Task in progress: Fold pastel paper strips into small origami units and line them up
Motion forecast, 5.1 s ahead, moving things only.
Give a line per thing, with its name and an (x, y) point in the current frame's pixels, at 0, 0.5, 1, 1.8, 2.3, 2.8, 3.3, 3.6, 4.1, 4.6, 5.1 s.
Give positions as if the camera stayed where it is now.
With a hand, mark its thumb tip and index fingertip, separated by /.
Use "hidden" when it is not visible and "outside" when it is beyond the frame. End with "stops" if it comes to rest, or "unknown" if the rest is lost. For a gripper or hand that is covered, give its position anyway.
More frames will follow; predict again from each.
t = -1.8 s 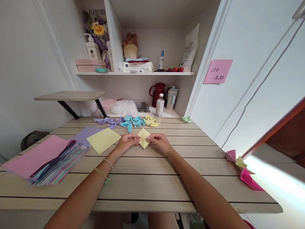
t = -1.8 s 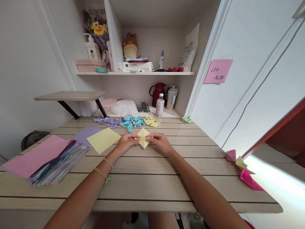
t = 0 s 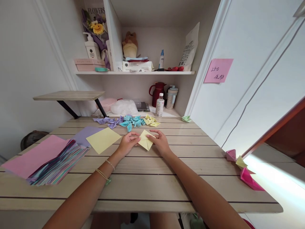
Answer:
folded yellow origami paper: (146, 140) (145, 143) (144, 144) (141, 141) (142, 142) (140, 141) (141, 144) (141, 145) (140, 146) stops
right hand: (148, 137)/(148, 134) (147, 138)/(146, 138) (146, 140)/(145, 139) (147, 140)/(145, 136) (147, 139)/(147, 141) (145, 140)/(145, 138) (146, 140)/(146, 140) (146, 140)/(146, 137) (145, 141)/(145, 138) (144, 141)/(146, 144) (145, 140)/(146, 144)

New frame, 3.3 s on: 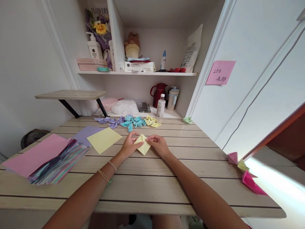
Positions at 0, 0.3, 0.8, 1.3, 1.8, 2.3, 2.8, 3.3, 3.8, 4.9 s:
folded yellow origami paper: (142, 144) (142, 145) (141, 146) (140, 148) (142, 148) (145, 141) (145, 135) (146, 136) (145, 137) (143, 141)
left hand: (144, 143)/(140, 135) (144, 144)/(142, 135) (140, 138)/(139, 138) (140, 138)/(139, 138) (144, 144)/(143, 140) (141, 139)/(141, 138) (142, 141)/(141, 139) (141, 140)/(140, 137) (143, 142)/(142, 138) (145, 145)/(141, 141)
right hand: (147, 141)/(148, 140) (147, 141)/(147, 137) (146, 141)/(146, 138) (146, 142)/(147, 145) (146, 141)/(148, 144) (154, 133)/(152, 133) (150, 138)/(148, 138) (151, 138)/(150, 138) (150, 139)/(149, 136) (145, 144)/(145, 141)

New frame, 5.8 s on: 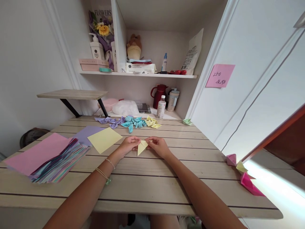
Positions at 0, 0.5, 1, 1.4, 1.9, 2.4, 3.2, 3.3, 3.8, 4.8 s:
folded yellow origami paper: (142, 146) (143, 141) (144, 140) (144, 140) (145, 144) (142, 143) (142, 141) (144, 140) (145, 142) (148, 146)
left hand: (142, 142)/(141, 141) (141, 141)/(140, 138) (140, 141)/(139, 138) (140, 141)/(139, 138) (142, 139)/(145, 140) (143, 143)/(141, 139) (140, 138)/(139, 138) (143, 142)/(141, 139) (144, 142)/(143, 137) (145, 144)/(145, 147)

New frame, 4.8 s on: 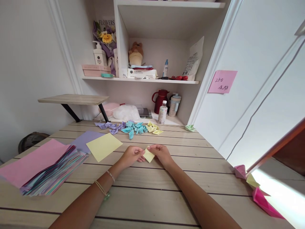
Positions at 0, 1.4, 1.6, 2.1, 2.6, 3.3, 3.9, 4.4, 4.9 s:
folded yellow origami paper: (149, 155) (146, 144) (145, 144) (146, 145) (146, 146) (145, 148) (143, 149) (146, 150) (146, 151)
left hand: (146, 152)/(145, 156) (145, 150)/(142, 148) (145, 149)/(143, 145) (144, 147)/(144, 146) (146, 150)/(144, 143) (144, 150)/(145, 148) (143, 147)/(143, 148) (144, 149)/(144, 149) (145, 148)/(147, 153)

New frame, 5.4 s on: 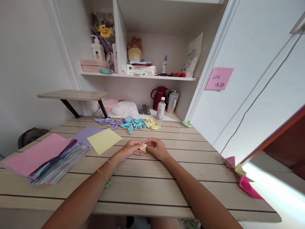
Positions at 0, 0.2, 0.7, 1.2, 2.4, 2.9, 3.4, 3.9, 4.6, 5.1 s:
left hand: (144, 145)/(146, 147) (144, 142)/(146, 148) (145, 146)/(146, 144) (142, 143)/(143, 140) (144, 143)/(144, 143) (141, 144)/(147, 144) (143, 146)/(143, 143) (141, 147)/(142, 142) stops

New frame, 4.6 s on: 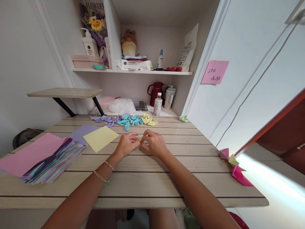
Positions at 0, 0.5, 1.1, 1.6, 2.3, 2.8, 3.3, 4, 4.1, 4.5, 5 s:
folded yellow origami paper: hidden hidden (140, 144) (140, 143) (140, 143) (141, 139) (143, 135) (141, 140) (141, 139) (141, 138) (140, 141)

